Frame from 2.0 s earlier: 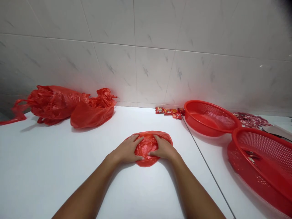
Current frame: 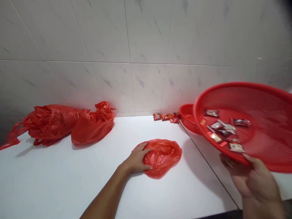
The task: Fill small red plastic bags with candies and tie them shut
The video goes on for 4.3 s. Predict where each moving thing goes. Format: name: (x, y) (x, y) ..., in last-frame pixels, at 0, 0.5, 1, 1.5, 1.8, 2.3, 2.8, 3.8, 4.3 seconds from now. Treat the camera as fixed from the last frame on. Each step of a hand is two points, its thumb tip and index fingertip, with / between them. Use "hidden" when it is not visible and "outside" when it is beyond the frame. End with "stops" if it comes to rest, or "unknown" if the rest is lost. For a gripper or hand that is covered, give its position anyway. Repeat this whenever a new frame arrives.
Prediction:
small red plastic bag: (161, 157) (160, 162) (158, 155) (155, 148) (155, 150) (155, 148) (159, 141) stops
large red plastic basket: (249, 125) (154, 124) (161, 119) (162, 116) (159, 118) (150, 123) (192, 110) (255, 148) (254, 151)
bunch of wrapped candies: (224, 131) (154, 134) (161, 129) (164, 127) (157, 137) (155, 140) stops
left hand: (150, 170)/(152, 149) (150, 172)/(152, 150) (146, 152)/(147, 144) (142, 147)/(140, 141) (142, 147)/(139, 139) (144, 148)/(143, 140) (147, 147)/(145, 140) stops
right hand: (237, 155)/(233, 148) (172, 136)/(170, 138) (175, 137)/(176, 137) (175, 137)/(175, 136) (173, 138)/(174, 137) (173, 138)/(172, 134) (190, 135)/(190, 136) (224, 132)/(219, 131) (175, 133)/(179, 129)

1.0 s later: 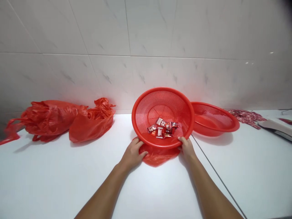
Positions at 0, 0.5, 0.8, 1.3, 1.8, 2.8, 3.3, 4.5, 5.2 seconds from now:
small red plastic bag: (158, 156) (155, 148) (155, 150) (156, 148) (160, 141) (161, 140) (160, 140) (159, 142) (154, 145)
large red plastic basket: (163, 118) (163, 114) (160, 116) (151, 121) (197, 108) (268, 153) (266, 156) stops
bunch of wrapped candies: (162, 128) (165, 126) (158, 136) (156, 140) (156, 140) (156, 140) (156, 140) (158, 141) (154, 145)
left hand: (146, 152)/(147, 143) (141, 146)/(140, 140) (142, 147)/(139, 138) (143, 147)/(143, 139) (147, 147)/(145, 139) (147, 148)/(146, 138) (147, 146)/(146, 137) (147, 147)/(147, 139) (150, 148)/(151, 146)
right hand: (177, 138)/(178, 137) (177, 137)/(177, 136) (176, 138)/(176, 137) (175, 138)/(174, 134) (194, 136)/(194, 136) (233, 134)/(226, 132) (177, 133)/(182, 129) (172, 138)/(168, 136) (158, 148)/(162, 152)

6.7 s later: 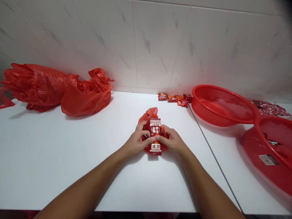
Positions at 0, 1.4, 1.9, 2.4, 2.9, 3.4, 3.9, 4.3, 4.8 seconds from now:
small red plastic bag: (151, 129) (152, 132) (152, 132) (152, 132) (152, 132) (153, 132) (149, 131) (154, 130) (161, 132)
bunch of wrapped candies: (155, 135) (154, 130) (154, 130) (154, 130) (154, 130) (154, 130) (151, 130) (148, 129) (150, 137)
left hand: (155, 137)/(150, 144) (154, 136)/(150, 140) (153, 136)/(150, 140) (153, 136)/(150, 140) (153, 136)/(150, 140) (154, 137)/(151, 140) (141, 122)/(141, 118) (133, 121)/(135, 117) (130, 136)/(118, 110)
right hand: (155, 136)/(154, 136) (154, 141)/(153, 140) (154, 143)/(153, 140) (154, 143)/(152, 140) (154, 144)/(153, 141) (154, 143)/(152, 140) (155, 139)/(154, 138) (175, 121)/(169, 118) (187, 131)/(204, 112)

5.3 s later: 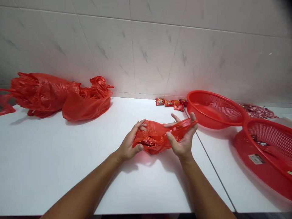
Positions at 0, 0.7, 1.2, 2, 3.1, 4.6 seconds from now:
small red plastic bag: (155, 136) (150, 142) (152, 143) (153, 149) (153, 149) (146, 134)
left hand: (144, 148)/(146, 121) (152, 143)/(149, 148) (156, 149)/(157, 144) (151, 141)/(144, 146) (143, 140)/(147, 138) (155, 164)/(162, 147)
right hand: (169, 131)/(190, 114) (144, 154)/(146, 141) (153, 134)/(147, 139) (158, 144)/(158, 151) (154, 136)/(148, 136) (151, 146)/(150, 129)

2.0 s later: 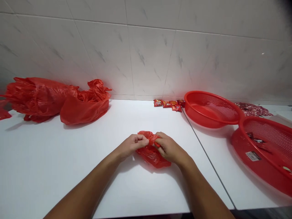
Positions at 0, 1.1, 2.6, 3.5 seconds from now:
small red plastic bag: (153, 150) (153, 150) (146, 136) (150, 143)
left hand: (150, 142)/(144, 148) (143, 141)/(146, 139) (154, 165)/(162, 148) (148, 148)/(154, 134)
right hand: (157, 145)/(157, 152) (153, 138)/(147, 137) (150, 147)/(149, 130) (152, 148)/(148, 148)

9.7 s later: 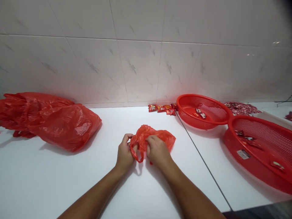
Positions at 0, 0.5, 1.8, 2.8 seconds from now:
large red plastic basket: (261, 150) (261, 150) (261, 150) (276, 145)
small red plastic bag: (151, 140) (154, 135) (148, 146) (152, 147)
left hand: (139, 144)/(135, 142) (135, 144)/(130, 131) (141, 159)/(134, 156) (141, 160)/(140, 150)
right hand: (150, 146)/(144, 145) (158, 149)/(163, 133) (189, 122)/(188, 127) (240, 141)/(237, 134)

